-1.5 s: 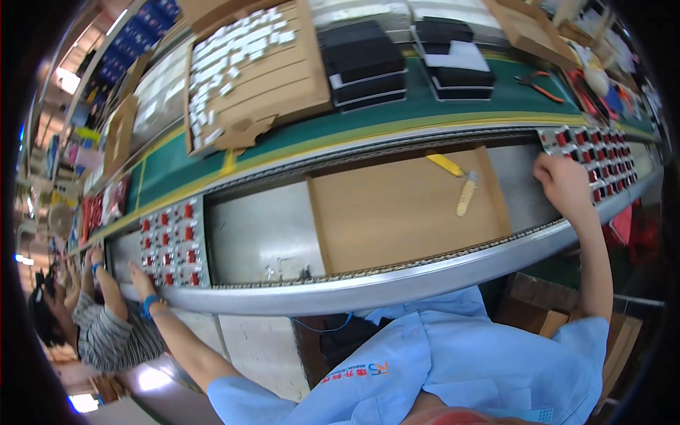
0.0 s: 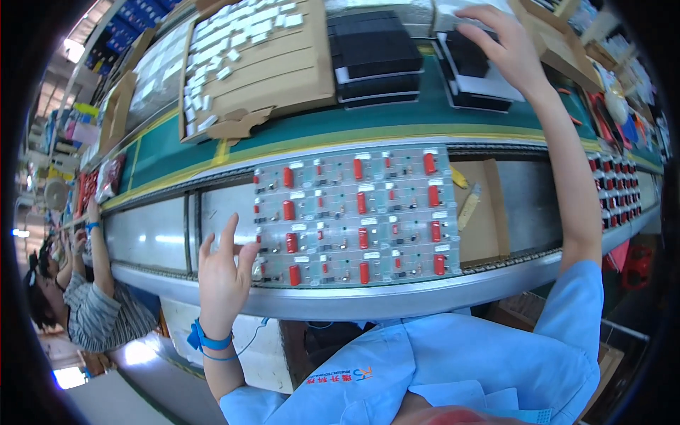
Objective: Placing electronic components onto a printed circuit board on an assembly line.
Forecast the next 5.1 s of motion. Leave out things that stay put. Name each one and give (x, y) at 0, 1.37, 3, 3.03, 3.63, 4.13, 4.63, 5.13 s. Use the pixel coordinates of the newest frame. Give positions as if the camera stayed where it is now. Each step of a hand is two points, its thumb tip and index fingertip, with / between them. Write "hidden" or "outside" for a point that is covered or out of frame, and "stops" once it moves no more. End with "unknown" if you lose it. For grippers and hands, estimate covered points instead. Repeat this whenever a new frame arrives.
small white block component: hidden hidden (361, 124) (379, 133) (435, 143) (450, 145) hidden hidden
black box component: hidden hidden (491, 97) (492, 105) (489, 156) (497, 158) (478, 153) (479, 150)
left hand: (252, 241)/(236, 214) (272, 24)/(259, 6) (343, 113)/(354, 102) (366, 124)/(378, 115) (429, 137)/(430, 128) (431, 145)/(430, 137) (440, 143)/(430, 137) (436, 138)/(425, 132)
right hand: (467, 37)/(460, 16) (473, 82)/(475, 58) (517, 94)/(490, 85) (514, 102)/(486, 94) (505, 152)/(481, 148) (504, 154)/(487, 148) (481, 160)/(475, 147) (481, 154)/(478, 142)

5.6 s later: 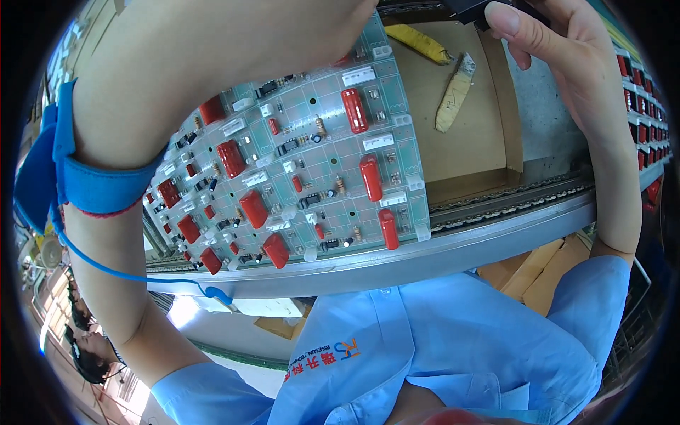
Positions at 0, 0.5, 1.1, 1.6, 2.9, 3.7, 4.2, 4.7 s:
small white block component: hidden hidden hidden (354, 58) (380, 68) stops
black box component: (467, 7) (389, 22) (372, 34) hidden (362, 27) stops
black box component: hidden hidden hidden (468, 53) (502, 77) (404, 95) (375, 124) (420, 64)
left hand: (404, 97)/(376, 82) (251, 63)/(245, 59) (182, 104)/(189, 101) (330, 86)/(330, 78) unknown
right hand: (466, 4)/outside (418, 50)/outside (432, 45)/(371, 3) (494, 69)/(467, 17) (498, 101)/(484, 52) (455, 106)/(442, 54) (435, 121)/(429, 103) (467, 83)/(454, 60)

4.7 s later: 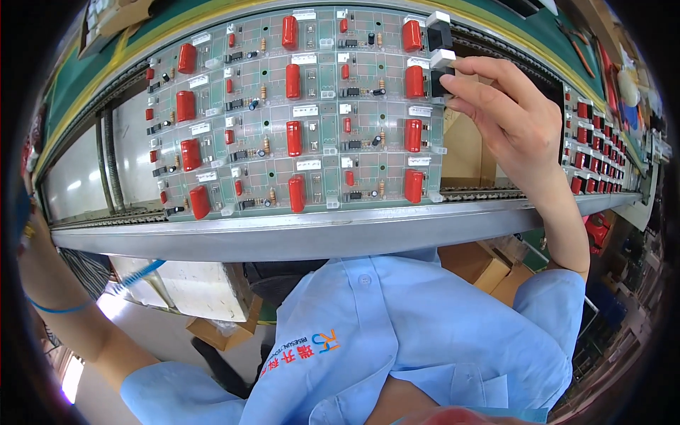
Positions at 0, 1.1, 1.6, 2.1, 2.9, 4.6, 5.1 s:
small white block component: hidden (419, 135) (425, 141) (438, 153) stops
black box component: (442, 82) hidden hidden (435, 117) stops
black box component: hidden hidden hidden (452, 171) (444, 173) (435, 170) (435, 170)
right hand: (455, 101)/(454, 82) (524, 133)/(504, 99) (513, 153)/(498, 120) (461, 175)/(462, 153) (460, 175)/(463, 169) unknown

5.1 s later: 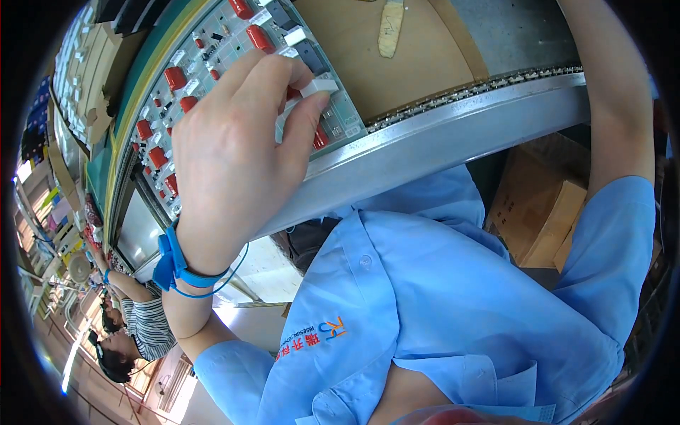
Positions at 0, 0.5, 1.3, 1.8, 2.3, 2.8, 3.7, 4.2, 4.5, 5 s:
circuit board panel with red capacitors: (228, 80) (228, 80) (228, 80) (228, 80) (228, 80) (228, 80) (228, 80) (228, 80) (228, 80) (237, 107)
small white block component: (318, 87) (327, 80) (441, 63) stops
small white block component: hidden hidden (168, 138) (187, 143) (239, 135) (239, 137) (266, 127) stops
black box component: hidden hidden (398, 87) (450, 83) stops
black box component: hidden hidden hidden (507, 49) (474, 57) (476, 40) (379, 77) (421, 57) (416, 58) (411, 96)
left hand: (310, 100)/(295, 88) (319, 91)/(309, 76) (163, 157)/(202, 121) (173, 163)/(181, 124) (237, 148)/(223, 139) (234, 146)/(221, 137) (149, 213)/(137, 201) (166, 192)/(163, 189) (166, 194)/(158, 182) (171, 181)/(172, 175)

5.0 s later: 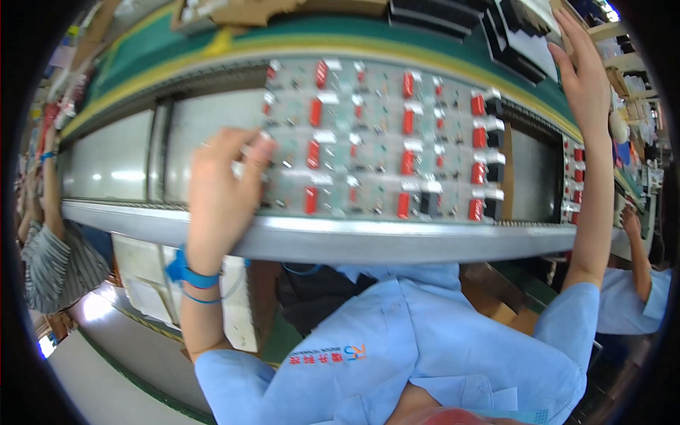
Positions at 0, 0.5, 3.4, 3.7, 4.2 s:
circuit board panel with red capacitors: (388, 143) (419, 160) stops
left hand: (271, 144)/(260, 138) (311, 5)/outside (440, 153)/(477, 144) (444, 153)/(477, 137) (446, 157)/(478, 150)
right hand: (555, 47)/(557, 18) (535, 43)/(537, 21) unknown

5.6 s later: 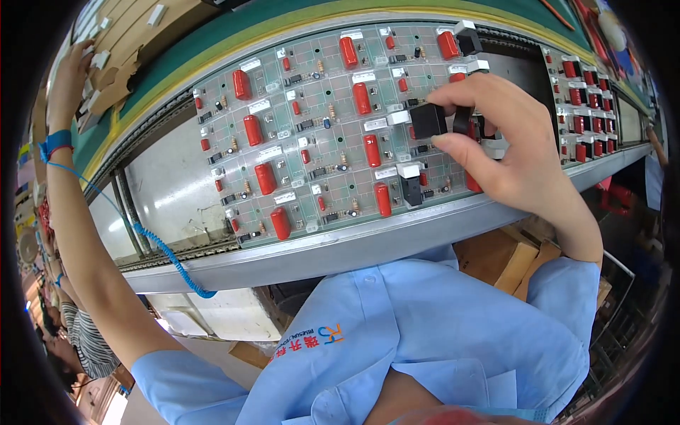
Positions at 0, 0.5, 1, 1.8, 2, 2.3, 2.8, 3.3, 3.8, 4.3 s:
small white block component: hidden hidden hidden (336, 56) (382, 52) (373, 59) (378, 66) stops
small white block component: hidden hidden hidden (282, 59) (344, 51) (329, 64) (299, 57) (264, 52) (245, 71) (253, 70)
black box component: (427, 121) (409, 140) (413, 140) (399, 138) stops
black box component: (462, 120) (439, 147) (442, 145) (477, 98) (488, 98) (500, 87) (484, 82) (395, 86) stops
right hand: (449, 141)/(442, 100) (433, 158)/(420, 129) (437, 155)/(423, 126) (469, 127)/(461, 79) (488, 126)/(479, 83) (477, 123)/(483, 103) (461, 114)/(463, 85) (420, 92)/(394, 63) (416, 94)/(390, 72) (417, 97)/(402, 73)

